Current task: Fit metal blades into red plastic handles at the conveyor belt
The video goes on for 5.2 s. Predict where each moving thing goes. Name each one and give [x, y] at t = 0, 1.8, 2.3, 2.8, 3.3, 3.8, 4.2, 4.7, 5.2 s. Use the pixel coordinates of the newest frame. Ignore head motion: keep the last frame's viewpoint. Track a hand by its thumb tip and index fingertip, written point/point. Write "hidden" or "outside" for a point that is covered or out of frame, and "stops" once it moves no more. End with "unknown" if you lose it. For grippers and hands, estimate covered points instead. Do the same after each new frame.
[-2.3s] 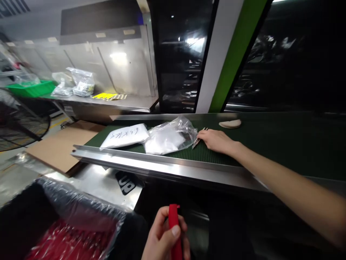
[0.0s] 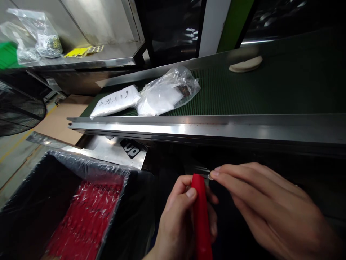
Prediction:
red plastic handle: [201, 217] [183, 194] [190, 219] [193, 222] [192, 221] [185, 223] [186, 222] [198, 229] [187, 228]
craft knife with cream handle: [216, 177] [231, 208] [248, 184] [255, 177] [243, 188] [237, 188] [236, 188] [221, 176] [241, 190]
left hand: [193, 186]/[204, 189] [176, 166]/[181, 166] [208, 205]/[198, 193] [212, 212]/[202, 202] [198, 204]/[204, 197] [189, 208]/[197, 205] [191, 201]/[202, 204] [199, 236]/[208, 220] [186, 204]/[205, 209]
right hand: [237, 192]/[214, 179] [252, 225]/[227, 214] [239, 198]/[213, 185] [243, 189]/[221, 174] [239, 205]/[213, 192] [232, 201]/[208, 189] [232, 205]/[210, 193] [236, 194]/[215, 179] [231, 206]/[211, 196]

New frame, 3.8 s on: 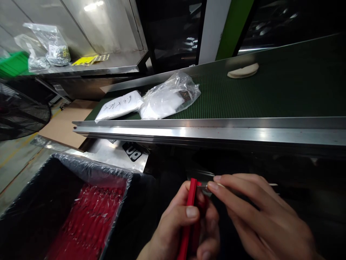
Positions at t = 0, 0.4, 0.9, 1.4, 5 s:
red plastic handle: [189, 220] [190, 219] [202, 225] [191, 225] [258, 53]
craft knife with cream handle: [238, 186] [237, 187] [222, 176] [241, 188] hidden
left hand: [192, 206]/[200, 203] [194, 199]/[205, 202] [203, 232]/[211, 217] [189, 202]/[208, 207] [250, 98]/[262, 84]
right hand: [233, 200]/[210, 188] [234, 204]/[212, 191] [237, 193]/[216, 178] [233, 204]/[213, 195] unknown

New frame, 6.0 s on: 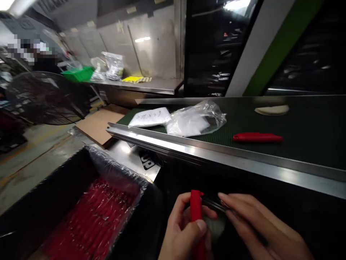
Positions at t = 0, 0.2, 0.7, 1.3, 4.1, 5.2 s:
red plastic handle: [197, 224] [201, 231] [206, 239] [208, 238] [212, 217] [229, 246]
craft knife with cream handle: hidden [227, 209] [246, 208] [247, 206] [248, 205] [257, 189]
left hand: [206, 218]/[200, 198] [211, 227]/[204, 204] [201, 212]/[209, 210] [204, 213]/[212, 212] [233, 221]/[214, 209] outside/[224, 238]

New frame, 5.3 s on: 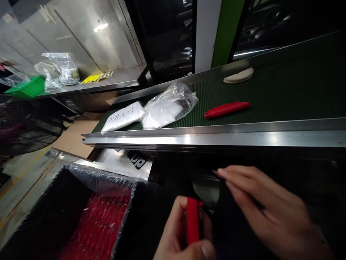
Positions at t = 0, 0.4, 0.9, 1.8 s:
red plastic handle: [193, 227] [189, 224] [195, 226] [202, 254]
craft knife with cream handle: [223, 174] [225, 196] [219, 181] [235, 182]
left hand: [216, 248]/[198, 223] [201, 230]/[202, 211] [195, 242]/[211, 230] [196, 227]/outside
right hand: [234, 190]/[219, 176] [225, 210]/[204, 199] [232, 195]/[216, 182] [235, 203]/[213, 196]

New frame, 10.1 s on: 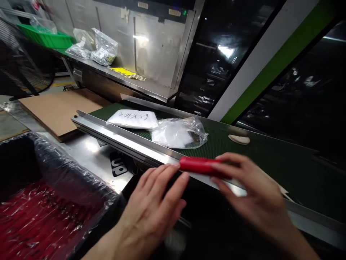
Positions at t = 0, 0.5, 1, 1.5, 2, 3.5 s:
red plastic handle: [208, 167] [184, 193] [156, 222] [166, 227] [212, 240] [171, 238]
small clear plastic sleeve: hidden [180, 140] [198, 154] [187, 236] [174, 217] [169, 234]
right hand: [220, 181]/[214, 170] [176, 142]/[179, 142] [192, 163]/[189, 168] [199, 226]/[196, 218] outside outside/[179, 257]

